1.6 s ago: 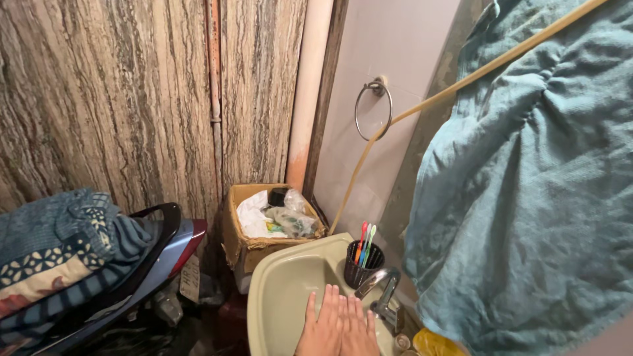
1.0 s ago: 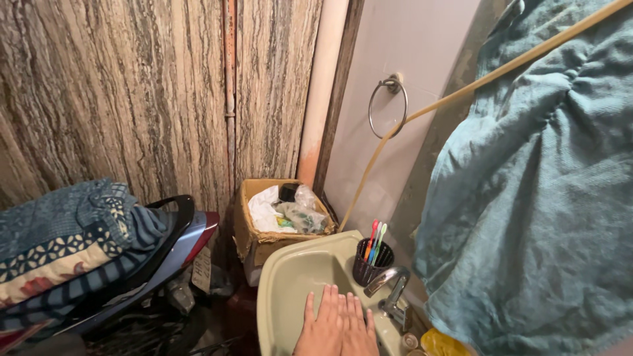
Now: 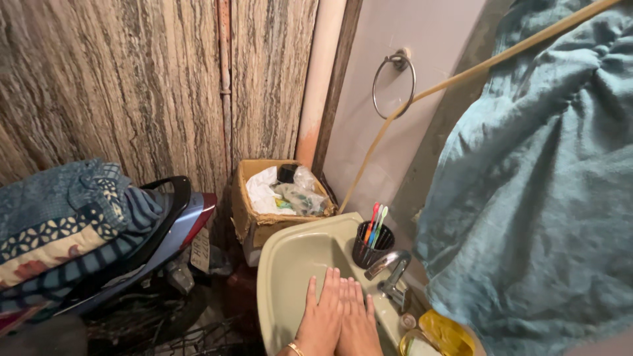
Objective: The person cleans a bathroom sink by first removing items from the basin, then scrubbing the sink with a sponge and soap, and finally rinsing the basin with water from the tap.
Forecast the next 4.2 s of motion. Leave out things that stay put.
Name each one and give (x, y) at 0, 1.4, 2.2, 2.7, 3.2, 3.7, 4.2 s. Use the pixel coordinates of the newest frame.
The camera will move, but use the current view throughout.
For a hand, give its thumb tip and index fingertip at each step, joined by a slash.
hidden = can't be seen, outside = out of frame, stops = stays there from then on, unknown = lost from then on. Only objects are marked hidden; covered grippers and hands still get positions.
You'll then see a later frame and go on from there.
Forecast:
black slotted toothbrush holder: (372, 246) (314, 224) (296, 291) (303, 299) (298, 302) stops
bunch of colorful toothbrushes: (375, 225) (311, 206) (279, 255) (333, 254) (299, 248) (264, 191) (260, 190)
left hand: (339, 311)/(342, 279) (305, 246)/(305, 247) (278, 305)/(278, 304) (290, 313)/(293, 314) (295, 278)/(288, 270) (259, 205)/(259, 205) (277, 215)/(275, 212)
right hand: (337, 320)/(346, 283) (299, 312)/(330, 278) (285, 276)/(292, 262) (342, 249)/(340, 248) (305, 247)/(302, 244) (292, 257)/(295, 247) (285, 264)/(293, 246)

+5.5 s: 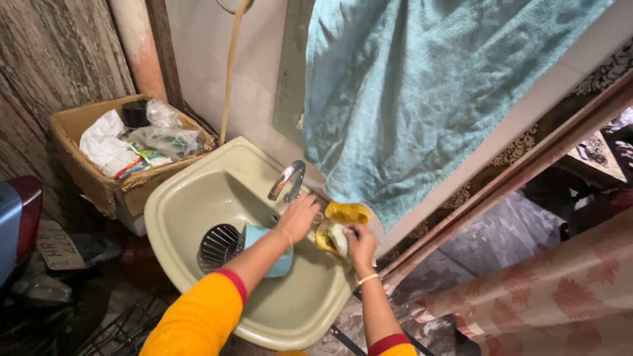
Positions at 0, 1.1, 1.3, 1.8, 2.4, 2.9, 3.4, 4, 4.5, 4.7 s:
light blue plastic mug: (269, 251) (269, 251) (269, 251) (269, 251) (269, 251) (265, 253) (293, 291) (239, 146) stops
pale green scrub sponge: (338, 238) (284, 230) (276, 236) (280, 230) (296, 259) (244, 215) (230, 207) (178, 228) (258, 224) (272, 224)
small round cap: (318, 218) (196, 229) (192, 231) hidden hidden hidden hidden hidden hidden hidden
left hand: (310, 215)/(315, 211) (201, 239)/(195, 223) (196, 236)/(194, 229) (249, 197)/(246, 195) (304, 220)/(294, 217) (258, 207)/(241, 206) (244, 212)/(236, 205) (195, 217)/(178, 218) (257, 205)/(254, 212) (271, 214)/(265, 215)
right hand: (346, 230)/(349, 226) (296, 223)/(297, 220) (287, 220)/(285, 218) (293, 223)/(293, 219) (306, 237)/(303, 235) (258, 264)/(255, 233) (270, 284)/(291, 259) (239, 164)/(245, 150) (259, 231)/(269, 219) (276, 225)/(281, 211)

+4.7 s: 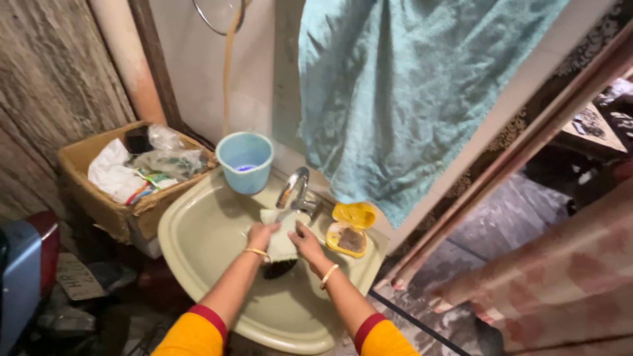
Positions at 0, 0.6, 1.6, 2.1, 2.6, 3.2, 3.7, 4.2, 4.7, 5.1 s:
black slotted toothbrush holder: (279, 265) (279, 265) (285, 249) (268, 248) (280, 265) (286, 254) (275, 261) (275, 265) (263, 274) (249, 291)
pale green scrub sponge: (282, 233) (326, 227) (339, 231) (340, 230) (335, 238) (332, 233) (336, 228) (336, 229) (262, 232) (272, 234)
chrome tap handle: (310, 208) (304, 196) (313, 207) stops
left hand: (280, 224)/(274, 225) (305, 207)/(305, 204) (291, 249)/(302, 242) (269, 245)/(269, 241) (278, 249)/(269, 243) (285, 252)/(284, 243) (278, 252)/(277, 249) (275, 254)/(276, 249) (252, 233)/(254, 238) (252, 222)/(255, 238)
right hand: (285, 234)/(289, 219) (319, 232)/(337, 215) (345, 250)/(340, 228) (344, 230)/(346, 219) (340, 243)/(339, 233) (336, 246)/(338, 232) (346, 237)/(341, 224) (343, 229)/(343, 222) (272, 236)/(272, 215) (264, 262)/(268, 232)

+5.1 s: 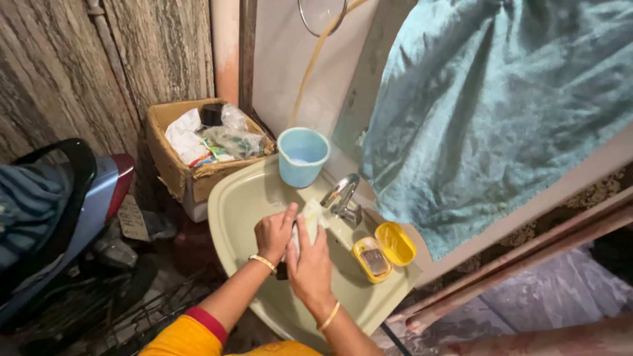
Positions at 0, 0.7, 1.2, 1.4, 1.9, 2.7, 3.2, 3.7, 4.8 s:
black slotted toothbrush holder: (284, 265) (300, 256) (312, 211) (315, 211) (293, 227) (297, 246) (307, 216) (298, 215) (301, 227)
pale green scrub sponge: (308, 223) (320, 206) (345, 211) (327, 246) (334, 217) hidden hidden hidden hidden
left hand: (292, 207)/(289, 223) (299, 210)/(296, 228) (318, 228)/(295, 212) (322, 242)/(292, 202) (280, 246)/(274, 211) (297, 220)/(304, 217) (301, 197)/(302, 196) (297, 201)/(286, 196) (299, 204)/(295, 202)
right hand: (294, 247)/(305, 221) (328, 208)/(320, 198) (339, 222)/(336, 207) (341, 223)/(327, 214) (336, 226)/(340, 215) (294, 247)/(286, 237) (311, 220)/(309, 207) (298, 222)/(297, 210) (301, 229)/(301, 216)

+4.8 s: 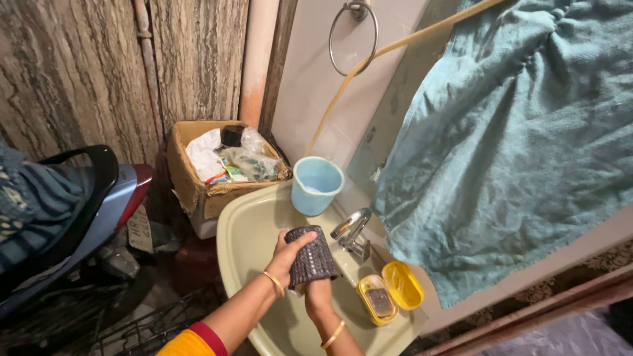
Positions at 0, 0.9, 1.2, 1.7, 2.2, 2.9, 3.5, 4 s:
black slotted toothbrush holder: (311, 256) (307, 250) (301, 249) (289, 278) (289, 253) (285, 278) (291, 279) (292, 279)
pale green scrub sponge: hidden (294, 284) (314, 282) (328, 278) (323, 239) (302, 237) (305, 226) (310, 241)
left hand: (311, 232)/(307, 229) (308, 233)/(296, 230) (297, 237)/(285, 228) (295, 243)/(301, 255) (274, 227)/(277, 239) (290, 229)/(287, 244) (300, 231)/(294, 245) (296, 235)/(287, 253)
right hand: (310, 258)/(311, 244) (299, 276)/(299, 256) (315, 275)/(311, 256) (319, 270)/(317, 262) (298, 262)/(302, 236) (295, 256)/(305, 236) (311, 231)/(308, 221) (318, 246)/(311, 238)

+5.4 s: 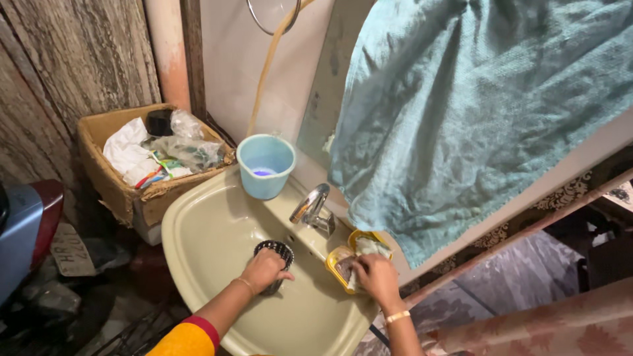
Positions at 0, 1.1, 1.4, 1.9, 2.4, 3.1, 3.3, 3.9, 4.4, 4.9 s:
black slotted toothbrush holder: (273, 263) (267, 251) (275, 258) (270, 257) (274, 253) (277, 232) (267, 253) (275, 261) (261, 265) (268, 253)
pale green scrub sponge: (368, 255) (371, 275) stops
left hand: (292, 282)/(277, 274) (283, 243)/(276, 237) (277, 235)/(273, 243) (288, 246)/(283, 245) (266, 226)/(278, 229) (295, 259)/(303, 240) (288, 252)/(280, 253) (289, 243)/(281, 243) (266, 229)/(266, 247) (254, 230)/(266, 232)
right hand: (357, 264)/(361, 261) (281, 244)/(278, 239) (286, 245)/(282, 243) (292, 240)/(286, 241) (295, 246)/(285, 243) (294, 248)/(285, 241) (286, 249)/(281, 245) (288, 256)/(282, 251) (288, 285)/(279, 282) (277, 276)/(275, 265)

